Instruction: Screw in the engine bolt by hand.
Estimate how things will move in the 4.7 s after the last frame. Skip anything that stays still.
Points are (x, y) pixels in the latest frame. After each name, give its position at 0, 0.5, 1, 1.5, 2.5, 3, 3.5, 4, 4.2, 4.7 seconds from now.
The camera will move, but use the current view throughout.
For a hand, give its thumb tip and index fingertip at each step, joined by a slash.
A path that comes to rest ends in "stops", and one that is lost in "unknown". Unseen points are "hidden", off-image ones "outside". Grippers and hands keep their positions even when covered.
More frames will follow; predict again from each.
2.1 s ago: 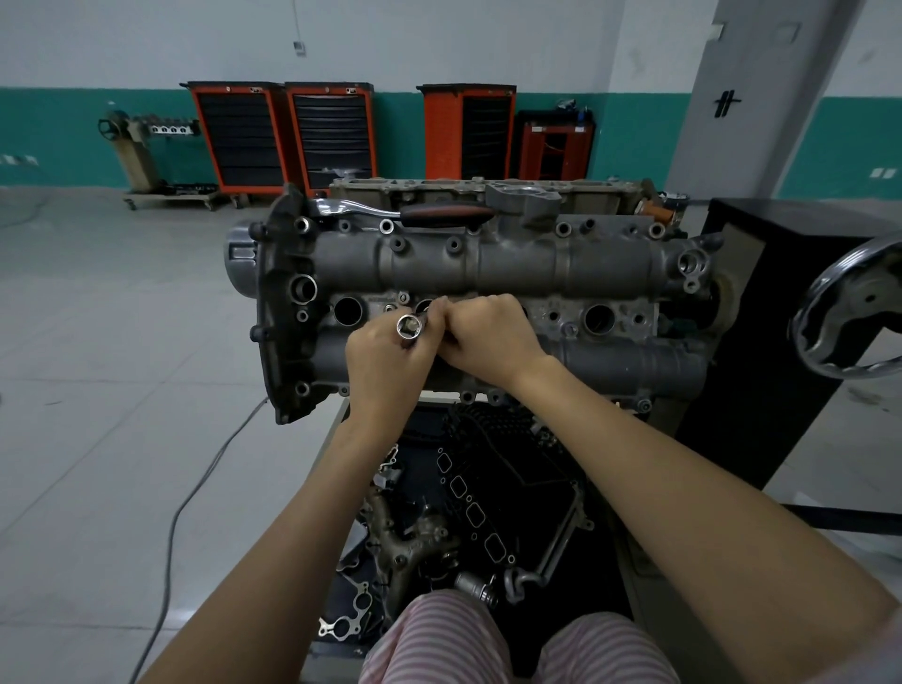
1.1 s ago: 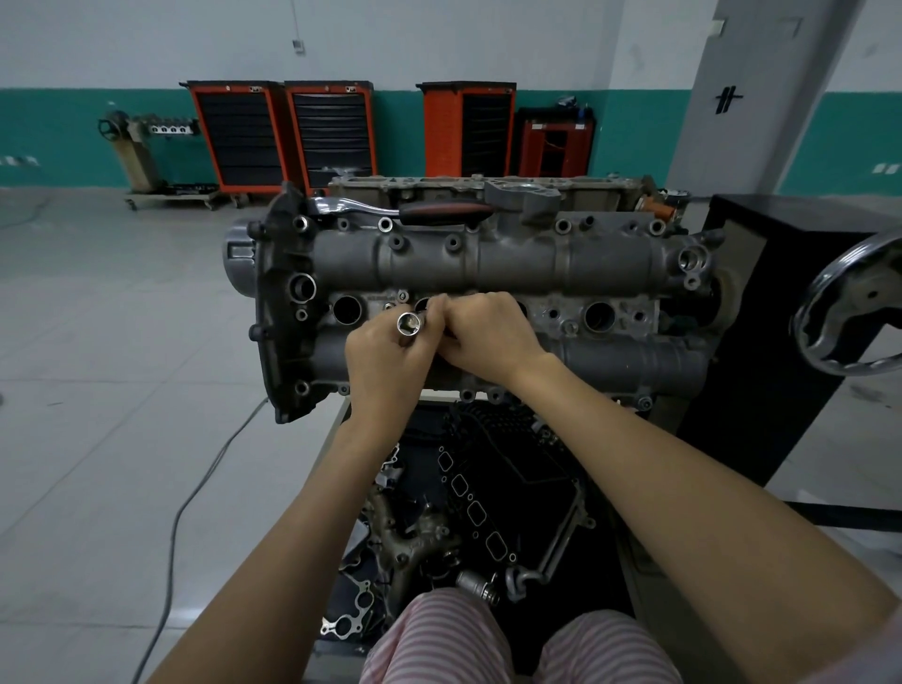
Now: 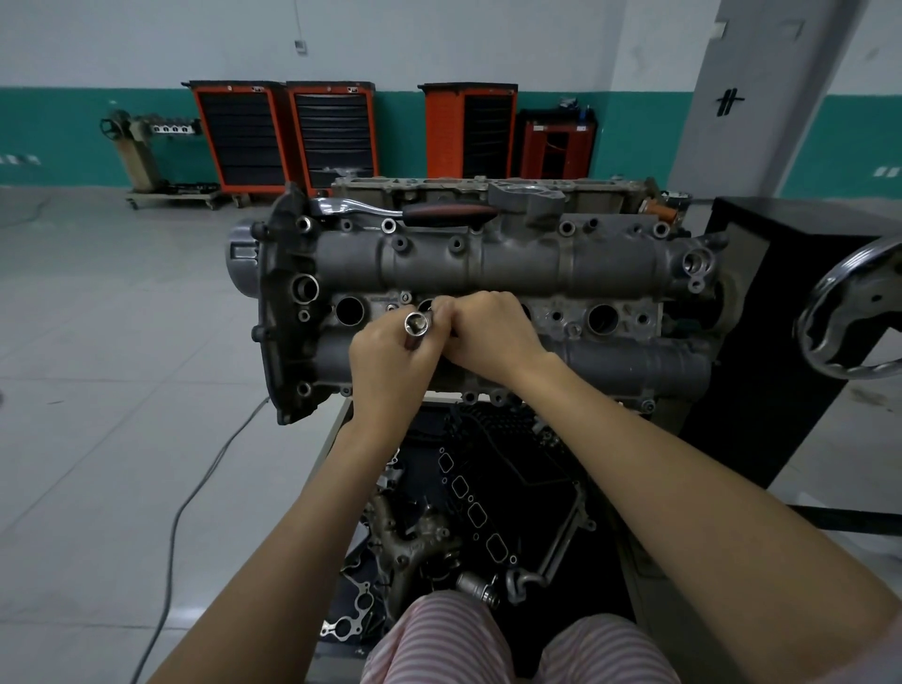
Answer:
chrome socket extension bar: (417, 327) (415, 326) (409, 322) (407, 325) (416, 326) (414, 328) (413, 322) (404, 330) (410, 327) (399, 328)
left hand: (445, 303)/(420, 350) (446, 304)/(416, 341) (434, 309)/(413, 330) (432, 311)/(414, 333) (437, 308)/(417, 347) (436, 306)/(419, 346) (438, 305)/(418, 350) (432, 302)/(416, 351) (433, 309)/(415, 336) (428, 305)/(413, 339)
right hand: (435, 323)/(446, 326) (434, 321)/(443, 318) (430, 319)/(441, 310) (427, 321)/(439, 309) (430, 325)/(443, 317) (436, 324)/(443, 318) (438, 321)/(444, 316) (430, 321)/(440, 313) (431, 315)/(441, 305) (422, 321)/(433, 298)

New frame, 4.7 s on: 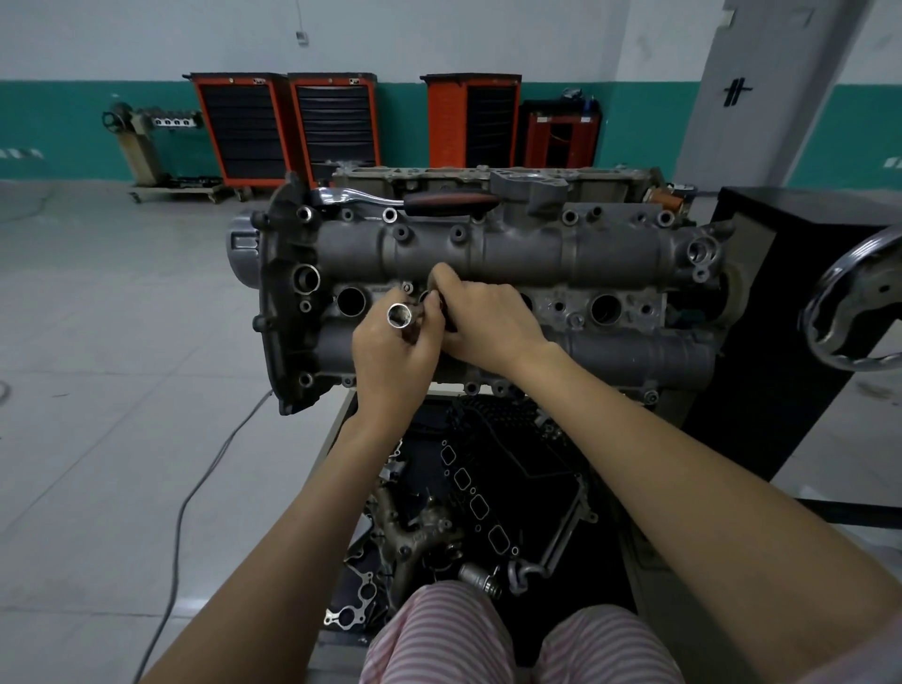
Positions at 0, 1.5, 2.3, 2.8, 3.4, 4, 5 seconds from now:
left hand: (430, 295)/(415, 329) (442, 295)/(418, 328) (448, 287)/(419, 336) (446, 288)/(417, 332) (442, 285)/(413, 335) (447, 290)/(420, 339) (438, 299)/(419, 327)
right hand: (424, 311)/(435, 288) (433, 313)/(447, 307) (442, 312)/(456, 319) (435, 309)/(444, 306) (439, 315)/(449, 311) (438, 309)/(447, 307) (431, 308)/(444, 298)

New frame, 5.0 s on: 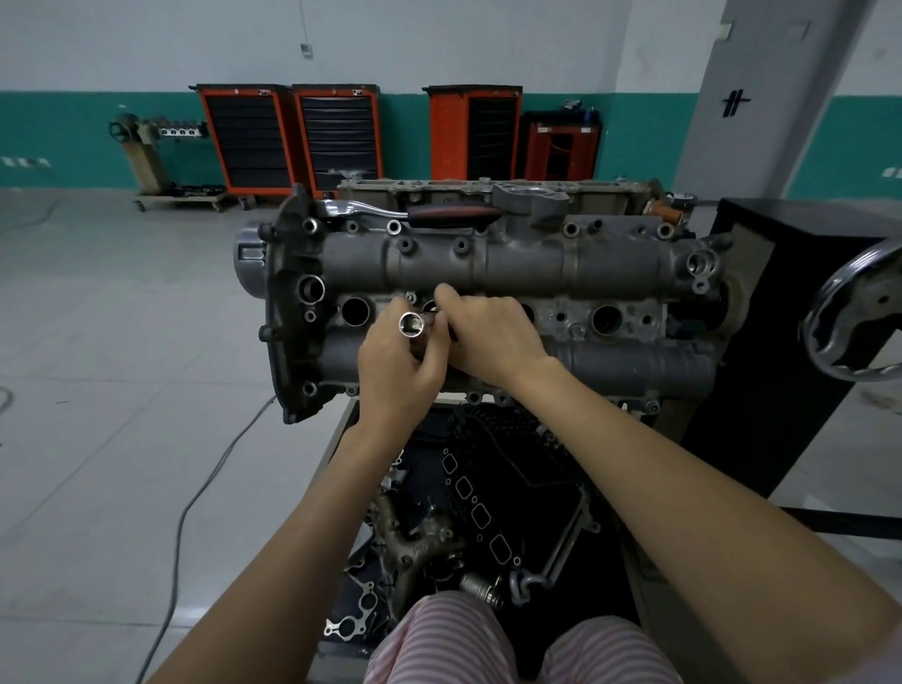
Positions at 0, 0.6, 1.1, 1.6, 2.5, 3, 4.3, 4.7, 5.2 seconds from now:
left hand: (441, 309)/(422, 337) (443, 313)/(424, 341) (439, 310)/(422, 341) (444, 305)/(427, 358) (447, 308)/(430, 343) (439, 311)/(424, 340) (442, 314)/(423, 337) (437, 308)/(425, 344) (439, 302)/(420, 350)

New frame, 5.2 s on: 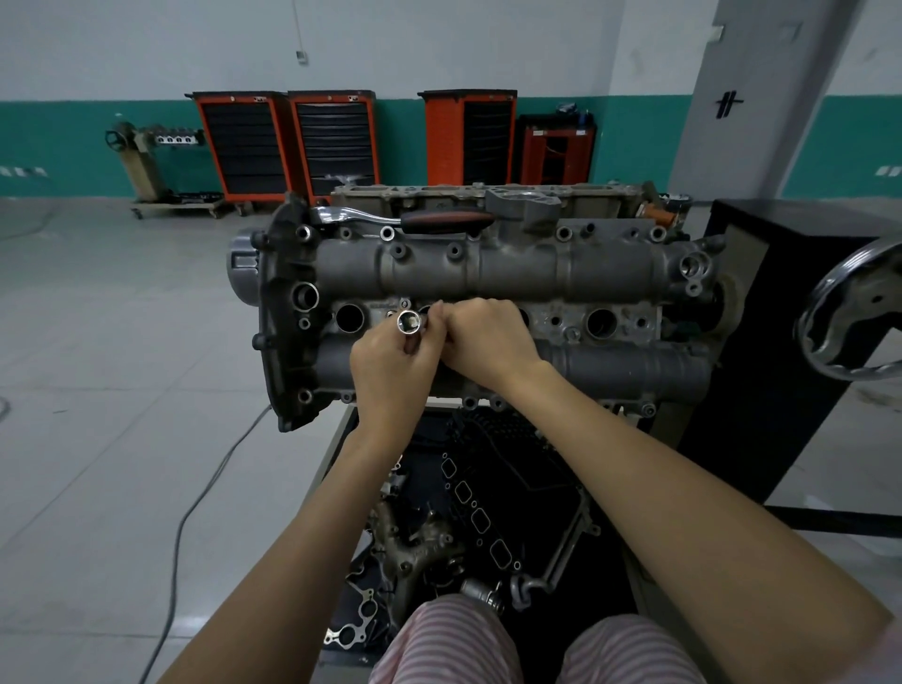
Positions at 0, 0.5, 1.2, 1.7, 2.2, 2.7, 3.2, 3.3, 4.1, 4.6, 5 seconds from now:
right hand: (429, 320)/(442, 326) (430, 323)/(437, 323) (428, 326)/(436, 327) (431, 324)/(440, 323) (431, 324)/(443, 319) (425, 324)/(439, 312) (424, 325)/(440, 309) (426, 321)/(441, 318) (432, 327)/(440, 328) (433, 334)/(448, 330) (418, 321)/(438, 308)

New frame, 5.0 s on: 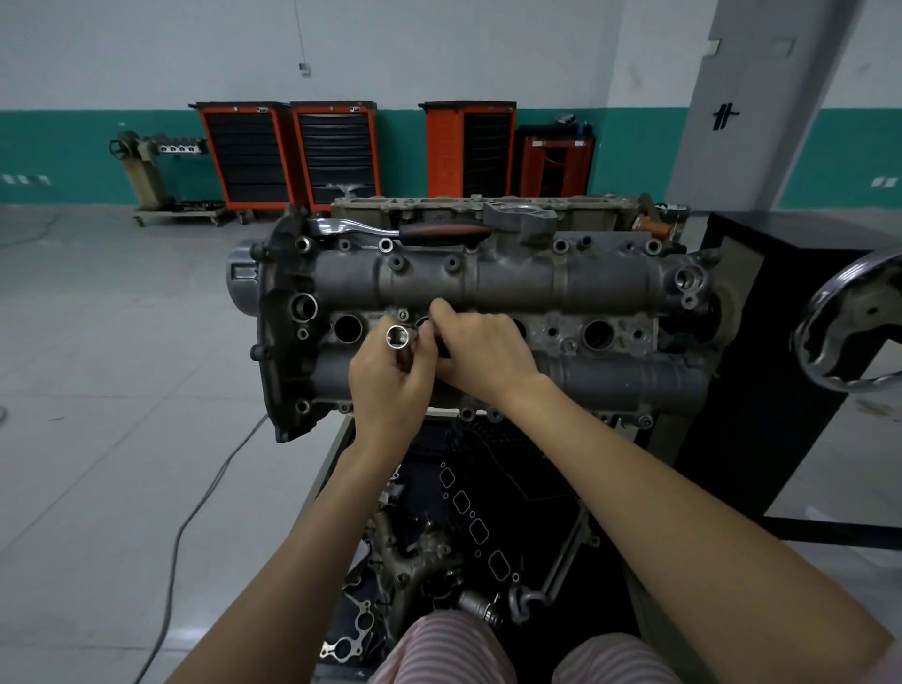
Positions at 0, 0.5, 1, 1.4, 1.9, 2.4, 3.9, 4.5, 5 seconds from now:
right hand: (416, 333)/(436, 319) (430, 348)/(445, 342) (427, 336)/(439, 332) (419, 332)/(438, 324) (425, 336)/(442, 334) stops

